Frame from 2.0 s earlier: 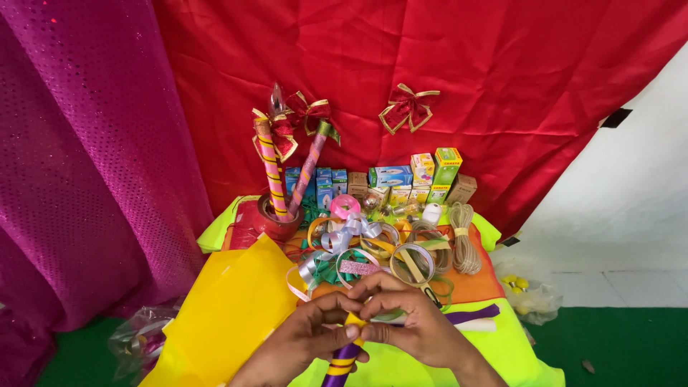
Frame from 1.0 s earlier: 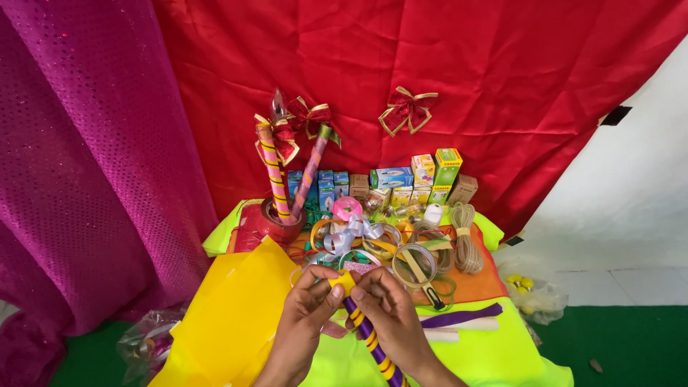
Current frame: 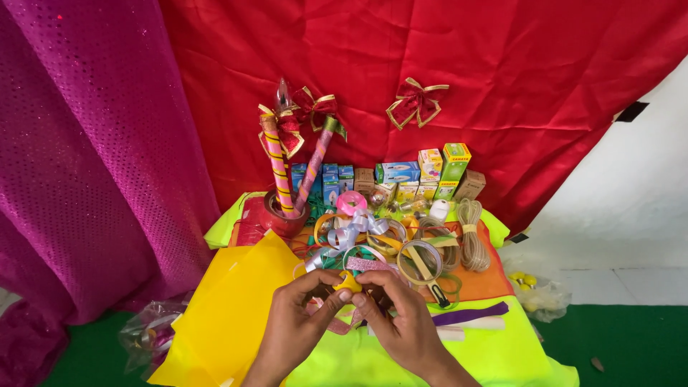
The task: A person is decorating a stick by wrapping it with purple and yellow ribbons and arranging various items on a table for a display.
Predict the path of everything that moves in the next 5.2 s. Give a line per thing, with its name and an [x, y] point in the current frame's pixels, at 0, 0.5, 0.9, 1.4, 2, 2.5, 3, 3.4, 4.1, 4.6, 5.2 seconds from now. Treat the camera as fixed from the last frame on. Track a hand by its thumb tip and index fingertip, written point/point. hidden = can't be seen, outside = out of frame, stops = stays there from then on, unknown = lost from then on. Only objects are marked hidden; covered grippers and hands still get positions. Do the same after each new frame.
purple stick with yellow spiral ribbon: [358, 304] [357, 305] [363, 314] [370, 325] [372, 326] [376, 322] [375, 323] [372, 324] [376, 326] [375, 331] [382, 345]
left hand: [352, 295]/[348, 291] [349, 294]/[346, 289] [352, 294]/[343, 293] [356, 302]/[348, 294] [359, 309]/[345, 301] [352, 297]/[356, 283] [353, 298]/[356, 287] [353, 301]/[350, 295] [358, 302]/[354, 294] [354, 307]/[347, 304] [348, 306]/[346, 306]
right hand: [359, 297]/[356, 284] [356, 299]/[354, 282] [357, 299]/[354, 283] [357, 298]/[354, 285] [362, 298]/[362, 297] [368, 289]/[366, 287] [366, 289]/[367, 289] [359, 291]/[361, 291] [363, 293]/[365, 293] [357, 300]/[363, 283] [359, 303]/[356, 299]

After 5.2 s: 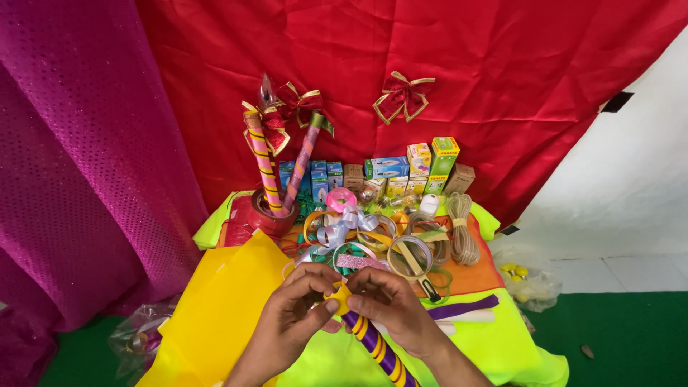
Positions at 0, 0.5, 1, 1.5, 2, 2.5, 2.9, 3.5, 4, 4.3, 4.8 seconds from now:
purple stick with yellow spiral ribbon: [372, 341] [372, 334] [358, 338] [303, 324] [269, 335] [306, 316] [317, 300] [311, 309] [331, 322] [333, 329] [344, 310]
whitish tape roll: [411, 256] [411, 256] [411, 256] [411, 256] [411, 256] [411, 256] [411, 256] [427, 235] stops
left hand: [337, 303]/[335, 303] [339, 288]/[344, 277] [337, 291]/[340, 286] [286, 258]/[299, 265] [252, 261]/[258, 272] [281, 243]/[303, 251] [289, 235]/[305, 245] [289, 238]/[305, 249] [320, 252]/[334, 257] [327, 253]/[340, 269] [324, 251]/[340, 255]
right hand: [349, 299]/[346, 296] [351, 285]/[352, 282] [346, 292]/[349, 285] [357, 280]/[355, 276] [390, 261]/[391, 256] [440, 259]/[438, 250] [470, 261]/[467, 249] [426, 261]/[420, 252] [397, 271]/[396, 261] [396, 269]/[397, 256] [358, 287]/[356, 287]

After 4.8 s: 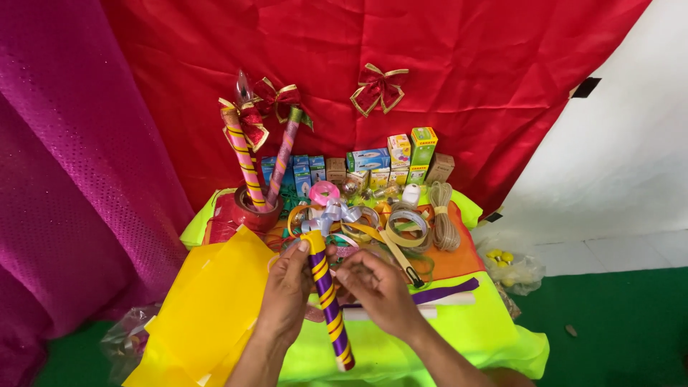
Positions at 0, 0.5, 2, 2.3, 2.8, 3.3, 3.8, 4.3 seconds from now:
purple stick with yellow spiral ribbon: [328, 301] [338, 301] [337, 300] [331, 304] [302, 331] [312, 333] [308, 335] [299, 338]
left hand: [306, 244]/[323, 247] [302, 254]/[301, 223] [307, 258]/[301, 231] [305, 253]/[320, 253] [343, 286]/[339, 282] [344, 286]/[350, 293] stops
right hand: [340, 277]/[338, 278] [328, 278]/[325, 279] [326, 282]/[318, 248] [324, 283]/[317, 247] [347, 278]/[337, 273] [351, 281]/[345, 284] [348, 274]/[348, 280] [348, 281]/[342, 277]

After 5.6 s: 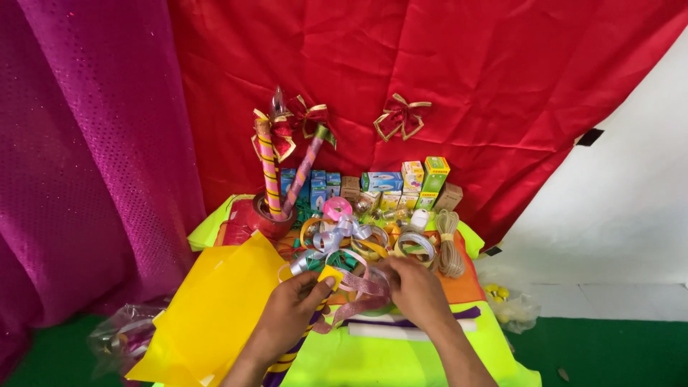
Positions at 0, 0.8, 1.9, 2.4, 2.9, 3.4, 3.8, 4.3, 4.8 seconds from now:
purple stick with yellow spiral ribbon: [298, 335] [308, 326] [299, 316] [319, 318] [306, 318] [312, 310] [317, 313] [326, 331] [292, 318]
yellowish clear tape roll: [373, 296] [380, 264] [341, 270] [350, 263] [349, 261] [346, 257] [349, 258] [358, 280] [365, 261]
left hand: [333, 281]/[332, 296] [327, 274]/[341, 283] [312, 268]/[326, 273] [356, 311]/[357, 287] [326, 282]/[341, 276] [337, 289]/[346, 272] [347, 293]/[356, 276] [360, 326]/[363, 303] [314, 265]/[326, 264]
right hand: [387, 274]/[378, 271] [390, 272]/[394, 257] [340, 307]/[349, 288] [362, 281]/[364, 252] [352, 293]/[362, 254] [349, 292]/[355, 264] [353, 294]/[360, 250] [367, 290]/[350, 281] [381, 266]/[378, 262]

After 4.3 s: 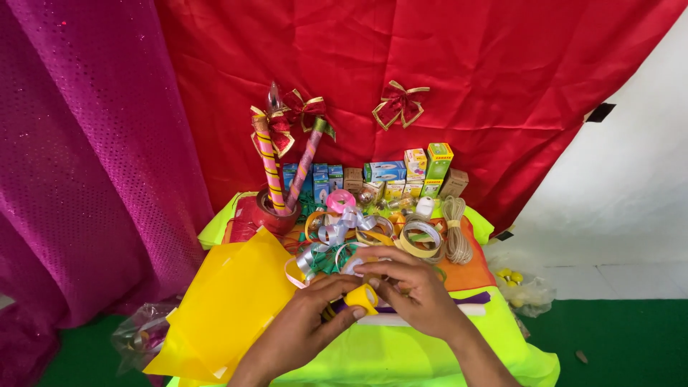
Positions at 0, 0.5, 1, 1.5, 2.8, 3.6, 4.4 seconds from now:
purple stick with yellow spiral ribbon: [331, 320] [299, 309] [313, 309] [321, 313] [329, 312] [330, 314] [328, 317]
yellowish clear tape roll: [360, 269] [368, 250] [343, 256] [340, 246] [342, 242] stops
left hand: [364, 314]/[367, 291] [317, 257]/[330, 255] [322, 255]/[338, 255] [341, 265]/[349, 260] [346, 267]/[354, 256] [347, 265]/[357, 259] [343, 271]/[350, 262]
right hand: [370, 279]/[353, 271] [385, 255]/[383, 251] [360, 265]/[350, 257] [367, 268]/[352, 259] [372, 264]/[358, 258] [368, 256]/[356, 255] [364, 258]/[352, 255]

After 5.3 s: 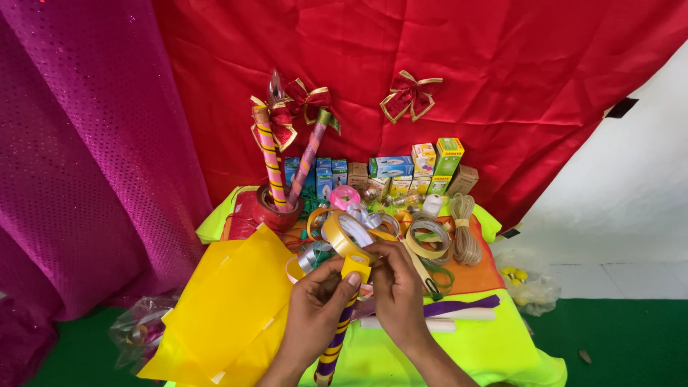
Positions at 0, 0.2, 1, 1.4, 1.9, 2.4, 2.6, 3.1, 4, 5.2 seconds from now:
purple stick with yellow spiral ribbon: [341, 325] [340, 322] [328, 316] [318, 321] [314, 322] [307, 317] [299, 313] [304, 316] [311, 319] [323, 315]
yellowish clear tape roll: [348, 236] [350, 237] [340, 247] [336, 258] [336, 265] [335, 269] [332, 270] [338, 274] [353, 281] [350, 264]
left hand: [358, 278]/[363, 267] [354, 275]/[358, 264] [338, 267]/[347, 257] [334, 267]/[342, 262] [331, 262]/[340, 268] [321, 254]/[330, 262] [309, 249]/[323, 262] [317, 253]/[323, 260] [330, 263]/[345, 268] [353, 288]/[359, 280]
right hand: [379, 267]/[367, 250] [384, 261]/[364, 250] [368, 263]/[360, 250] [363, 276]/[356, 266] [363, 276]/[364, 274] [362, 281]/[361, 282] [361, 283]/[359, 287] [362, 279]/[359, 283] [365, 272]/[370, 271] [365, 274]/[365, 275]

